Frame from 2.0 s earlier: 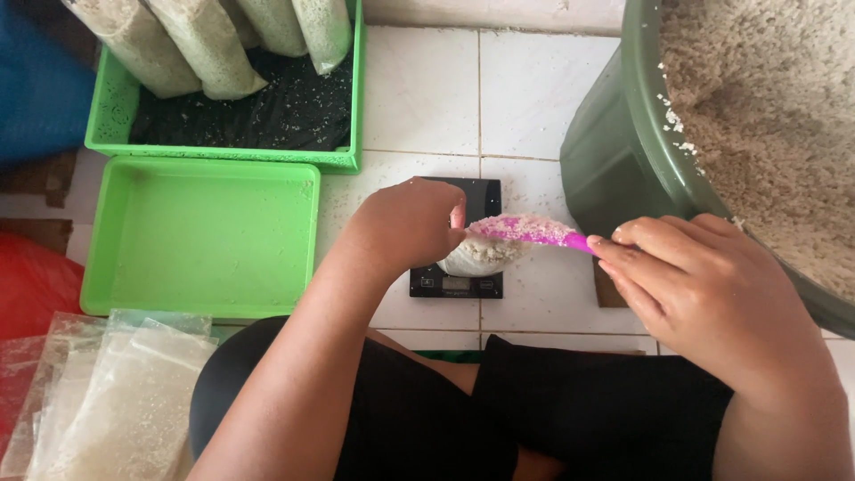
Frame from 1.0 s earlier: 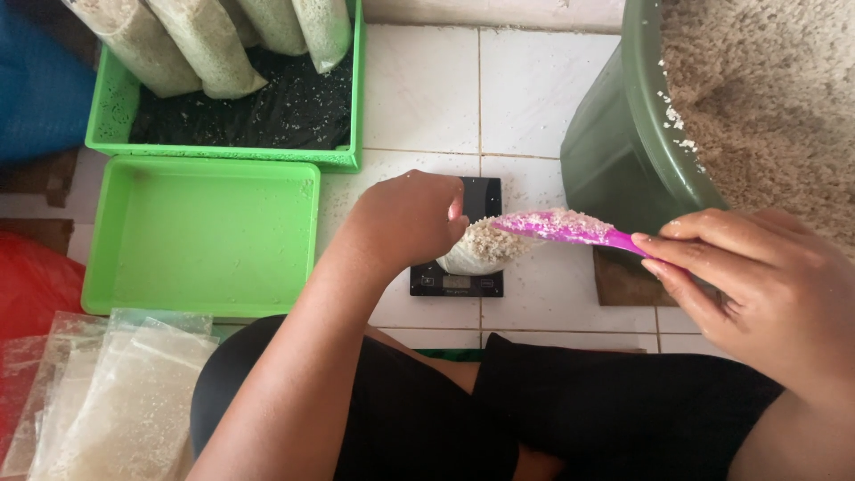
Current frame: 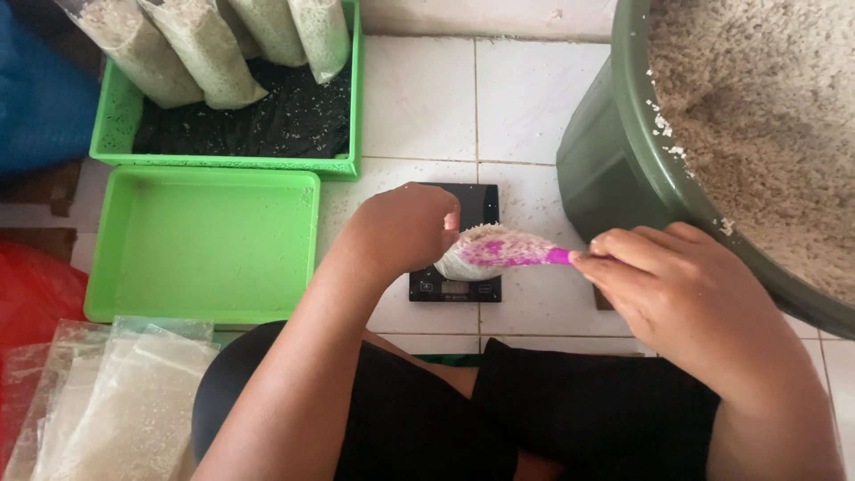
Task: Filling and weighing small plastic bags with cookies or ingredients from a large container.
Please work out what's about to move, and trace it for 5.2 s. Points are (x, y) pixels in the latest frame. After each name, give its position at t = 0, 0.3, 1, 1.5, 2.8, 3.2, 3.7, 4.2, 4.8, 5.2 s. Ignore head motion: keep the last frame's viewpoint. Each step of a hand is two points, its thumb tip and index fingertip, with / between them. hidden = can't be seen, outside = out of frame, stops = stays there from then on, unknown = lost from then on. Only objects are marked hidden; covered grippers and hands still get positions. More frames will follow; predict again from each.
pink plastic rice paddle: (550, 254) (556, 245) (553, 258) (563, 250) (664, 193) (849, 146) (747, 222) (778, 217) (712, 210) (578, 235)
left hand: (439, 233)/(445, 235) (440, 236)/(444, 236) (441, 232)/(444, 234) (442, 236)/(446, 238) (485, 188)/(482, 186) (637, 299)/(692, 230) (637, 299)/(685, 234) (631, 284)/(687, 230) (463, 225)/(451, 212) (458, 236)/(441, 233)
right hand: (599, 284)/(580, 264) (612, 274)/(599, 256) (600, 292)/(589, 272) (619, 282)/(612, 267) (731, 229)/(725, 206) outside (784, 246)/(765, 239) (836, 249)/(817, 241) (788, 235)/(785, 219) (637, 249)/(624, 233)

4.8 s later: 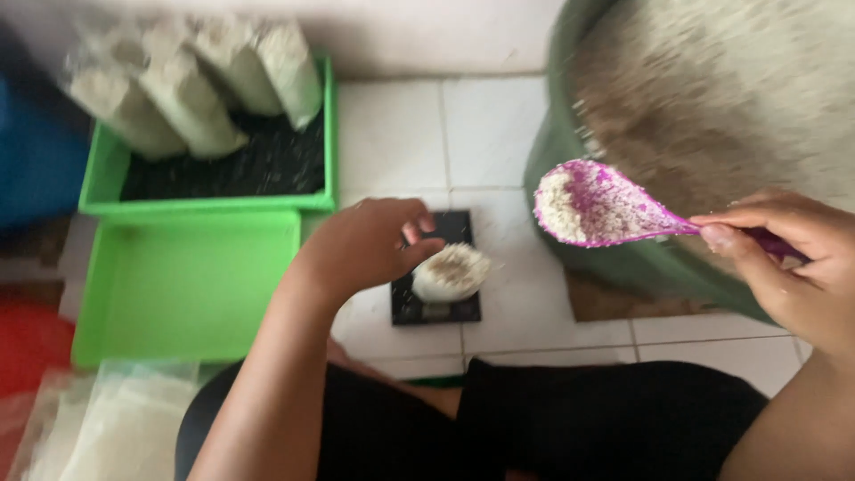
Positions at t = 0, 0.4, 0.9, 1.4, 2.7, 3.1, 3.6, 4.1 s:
pink plastic rice paddle: (648, 218) (536, 247) (527, 247) (522, 250) (711, 185) (676, 219) (730, 205) (623, 228)
left hand: (433, 246)/(423, 235) (431, 256)/(417, 254) (430, 245)/(414, 245) (405, 241)/(407, 242) (566, 300)/(590, 246) (599, 316)/(639, 263) (520, 240)/(530, 173) (404, 218)/(406, 222)
right hand: (712, 235)/(707, 221) (587, 256)/(573, 243) (572, 262)/(564, 250) (573, 263)/(566, 262) (756, 224)/(750, 207) (717, 242)/(699, 240) (777, 237)/(762, 226) (687, 245)/(674, 231)

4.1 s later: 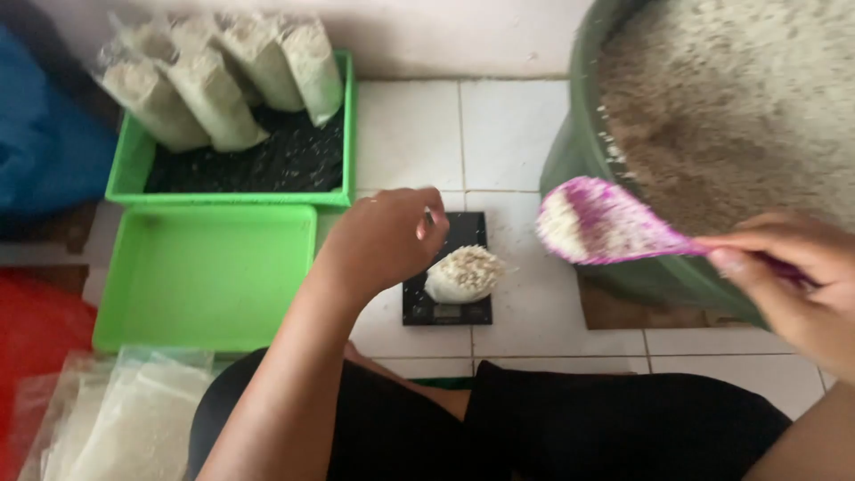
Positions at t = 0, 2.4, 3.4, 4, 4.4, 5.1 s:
pink plastic rice paddle: (655, 238) (761, 190) (715, 226) stops
small clear plastic bag of grains: (462, 275) (462, 275) (461, 276) (452, 230) (418, 154) (412, 153)
left hand: (430, 221)/(431, 225) (424, 243)/(422, 245) (432, 263)/(429, 269) (433, 203)/(425, 210) (396, 138)/(391, 154) (391, 134)/(379, 136)
right hand: (723, 257)/(709, 243) (802, 214)/(788, 204) (502, 265)/(496, 270) (498, 199)/(491, 210) (461, 130)/(455, 144) (440, 133)/(445, 137)

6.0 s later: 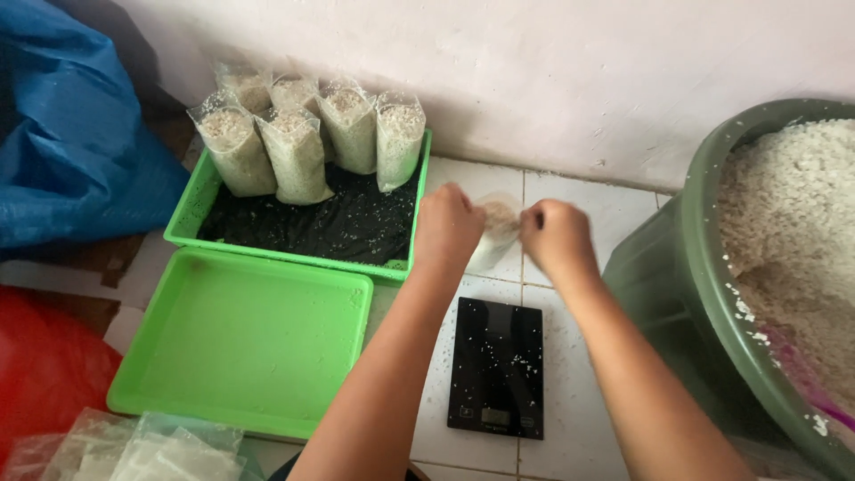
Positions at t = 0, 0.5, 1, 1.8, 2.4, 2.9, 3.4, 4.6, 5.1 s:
small clear plastic bag of grains: (494, 231) (497, 227) (491, 232) (482, 232) (486, 234) (488, 242) (524, 251) (553, 385) (582, 405)
left hand: (468, 214)/(464, 218) (474, 215)/(467, 221) (486, 213)/(461, 213) (482, 214)/(448, 213) (486, 217)/(447, 207) (490, 198)/(448, 200) (499, 215)/(494, 228) (523, 371)/(505, 372) (560, 327)/(500, 341)
right hand: (529, 217)/(527, 223) (527, 225)/(523, 231) (512, 223)/(515, 235) (501, 223)/(516, 225) (505, 221)/(523, 218) (508, 224)/(520, 224) (566, 243)/(557, 254) (582, 374)/(578, 373) (660, 377)/(658, 365)

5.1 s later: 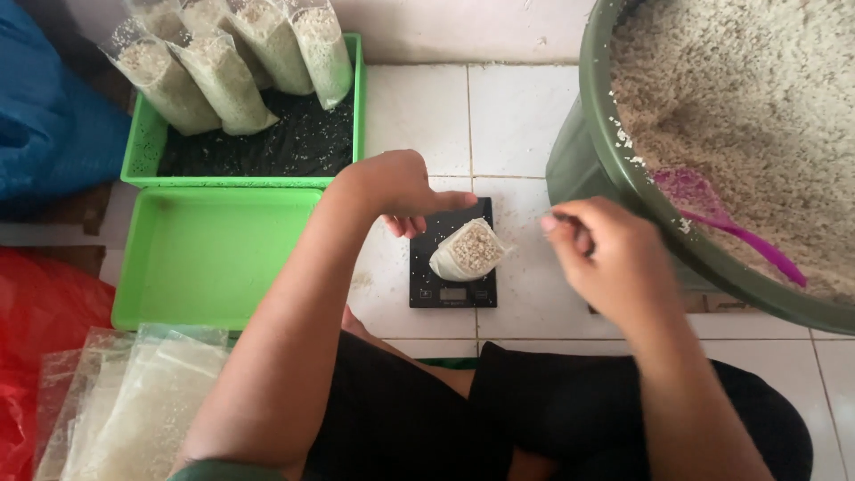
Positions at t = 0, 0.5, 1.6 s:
pink plastic rice paddle: (724, 223) (724, 223) (703, 202)
left hand: (466, 197)/(419, 224) (557, 171)/(546, 173) (574, 272)/(628, 204)
right hand: (555, 223)/(554, 214) (773, 262)/(768, 255) (746, 238)/(725, 225)

